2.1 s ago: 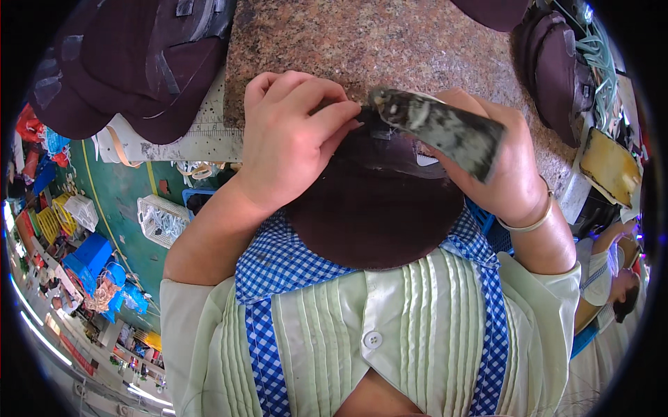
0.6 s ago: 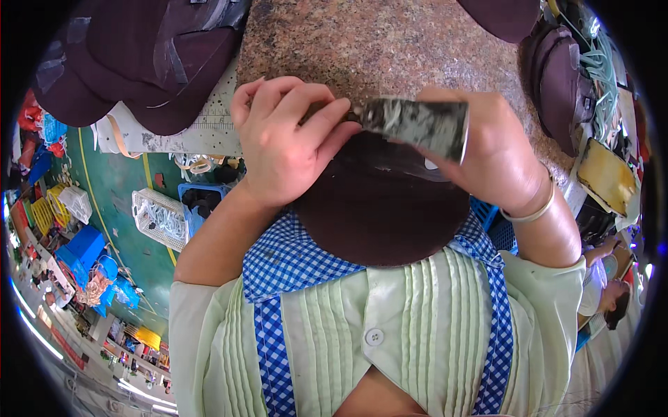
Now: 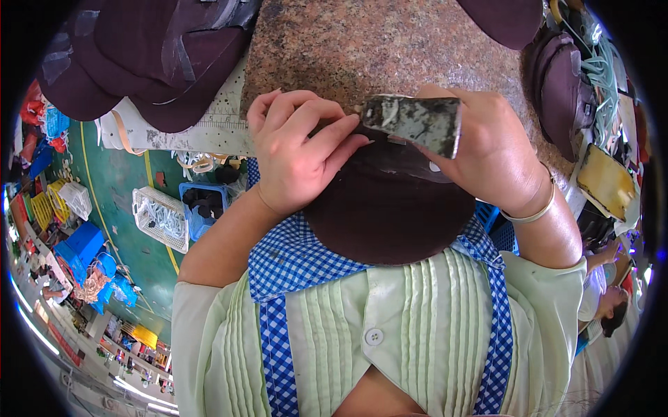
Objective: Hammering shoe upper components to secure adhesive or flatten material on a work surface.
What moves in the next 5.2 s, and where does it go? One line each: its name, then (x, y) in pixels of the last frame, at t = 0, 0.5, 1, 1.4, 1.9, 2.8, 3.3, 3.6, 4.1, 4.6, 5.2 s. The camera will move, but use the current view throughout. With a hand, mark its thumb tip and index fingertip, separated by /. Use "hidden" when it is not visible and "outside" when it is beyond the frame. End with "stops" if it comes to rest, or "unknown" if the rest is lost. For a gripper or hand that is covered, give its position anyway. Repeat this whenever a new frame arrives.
metal hammer with wooden handle: (410, 119) (386, 132) (464, 142) (495, 121) (610, 168) (504, 163) (543, 159) (472, 188) (486, 157) (472, 158) (469, 147)
maroon shoe upper: (388, 201) (384, 205) (385, 192) (398, 191) outside stops
maroon shoe upper: (146, 38) (146, 38) (146, 38) (146, 38) (146, 38) (376, 194) (379, 212) (380, 199) stops
left hand: (353, 140)/(349, 123) (347, 144)/(339, 141) (362, 131)/(368, 103) (414, 142)/(424, 111) outside (309, 38)/(351, 46) (408, 136)/(428, 123) (405, 122)/(431, 114) (396, 134)/(425, 123) (400, 121)/(423, 112) (389, 126)/(410, 118)
right hand: (404, 135)/(430, 121) (398, 137)/(424, 122) (452, 146)/(455, 125) (459, 155)/(471, 136) (591, 155)/(594, 155) (436, 214)/(444, 179) (489, 179)/(517, 160) (461, 199)/(468, 181) (463, 171)/(472, 154) (462, 164)/(472, 148) (459, 155)/(480, 150)

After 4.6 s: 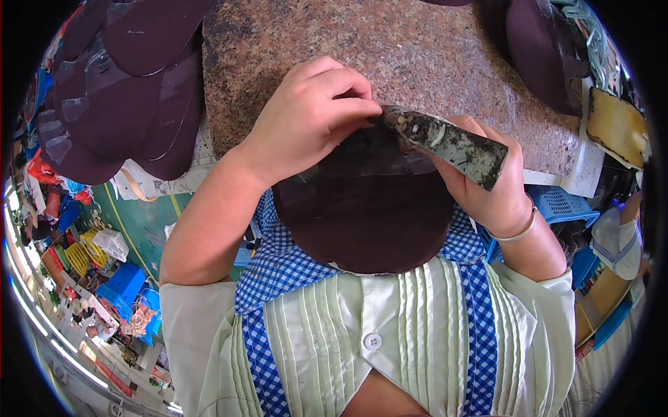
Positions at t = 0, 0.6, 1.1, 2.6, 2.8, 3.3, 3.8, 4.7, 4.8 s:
metal hammer with wooden handle: (445, 141) (434, 130) (441, 117) (424, 136) (422, 119) (400, 119) (376, 135) (376, 118) (355, 124)
maroon shoe upper: (365, 203) (364, 204) (367, 206) (381, 208) (379, 205) (384, 203) stops
left hand: (360, 123)/(377, 108) (350, 131)/(366, 118) (351, 137)/(363, 122) (335, 145)/(343, 129) (330, 143)/(334, 127) (324, 147)/(324, 134) (321, 147)/(320, 136) (321, 151)/(315, 143) (321, 151)/(314, 144)
right hand: (436, 150)/(441, 131) (426, 142)/(446, 131) (424, 141)/(443, 124) (419, 141)/(415, 120) (418, 137)/(413, 114) (396, 140)/(402, 116) (376, 145)/(393, 125) (365, 140)/(376, 116) (362, 139)/(373, 115)

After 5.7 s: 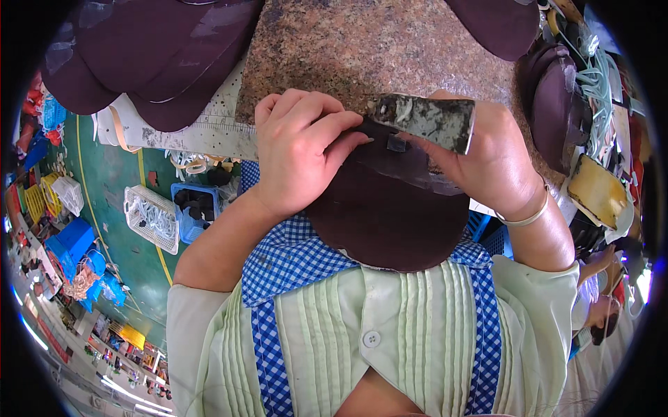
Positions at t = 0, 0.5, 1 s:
metal hammer with wooden handle: (422, 118) (410, 137) (391, 143)
left hand: (356, 138)/(349, 122) (358, 149)/(360, 136) (350, 147)/(346, 131)

